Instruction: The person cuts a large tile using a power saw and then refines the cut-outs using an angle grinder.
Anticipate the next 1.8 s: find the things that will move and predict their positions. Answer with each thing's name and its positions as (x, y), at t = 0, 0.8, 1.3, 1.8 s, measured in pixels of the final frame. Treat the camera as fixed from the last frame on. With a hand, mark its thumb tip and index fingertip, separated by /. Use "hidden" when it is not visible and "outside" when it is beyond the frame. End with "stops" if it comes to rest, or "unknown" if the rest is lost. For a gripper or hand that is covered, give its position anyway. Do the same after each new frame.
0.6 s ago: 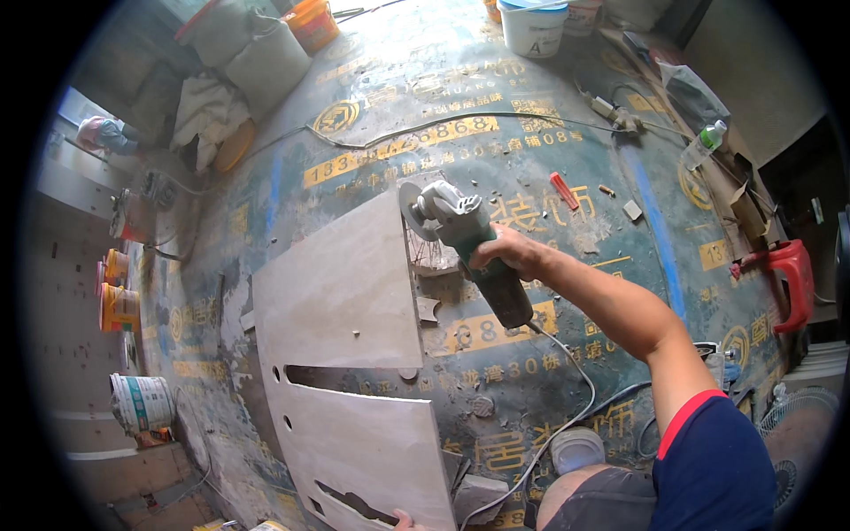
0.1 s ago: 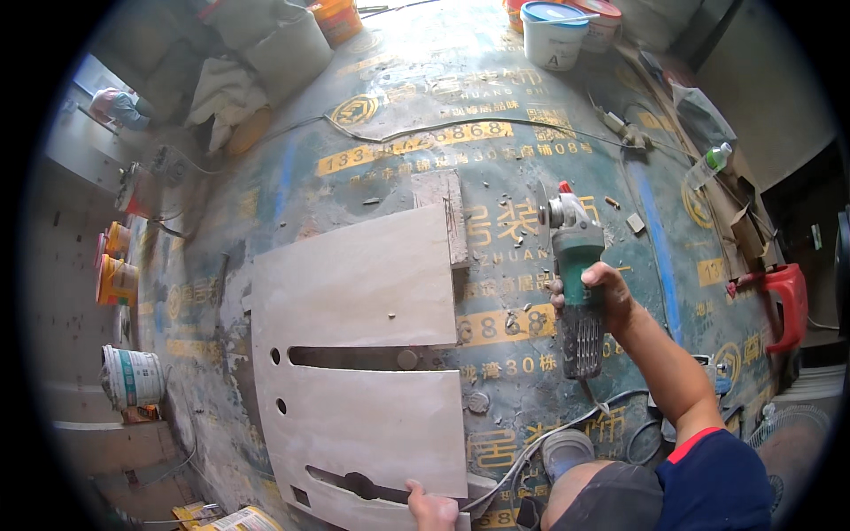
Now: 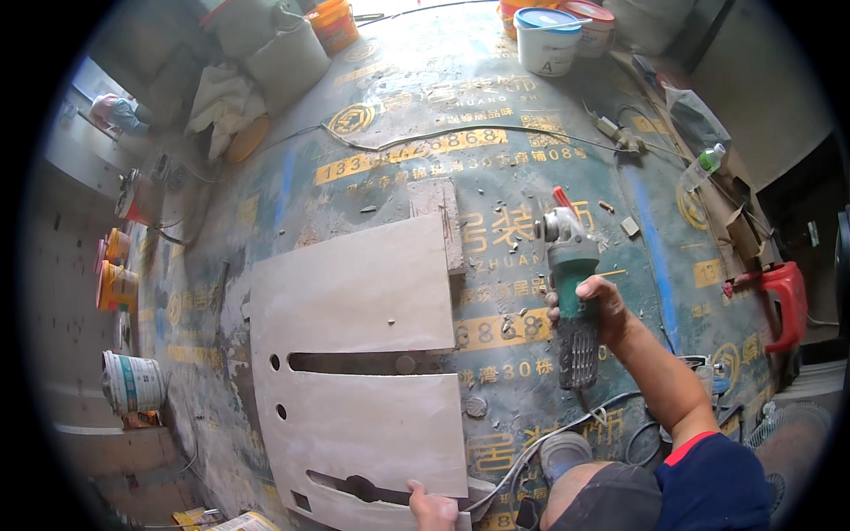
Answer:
green angle grinder: (572, 283) (553, 357) (541, 361) (557, 452)
large beige tile with cut-outs: (364, 366) (379, 313) stops
left hand: (411, 478)/(431, 470) (430, 456)/(441, 465) (524, 462)/(521, 419) outside
right hand: (582, 289)/(554, 283) (550, 360)/(535, 369) (531, 357)/(521, 365) (526, 500)/(495, 497)

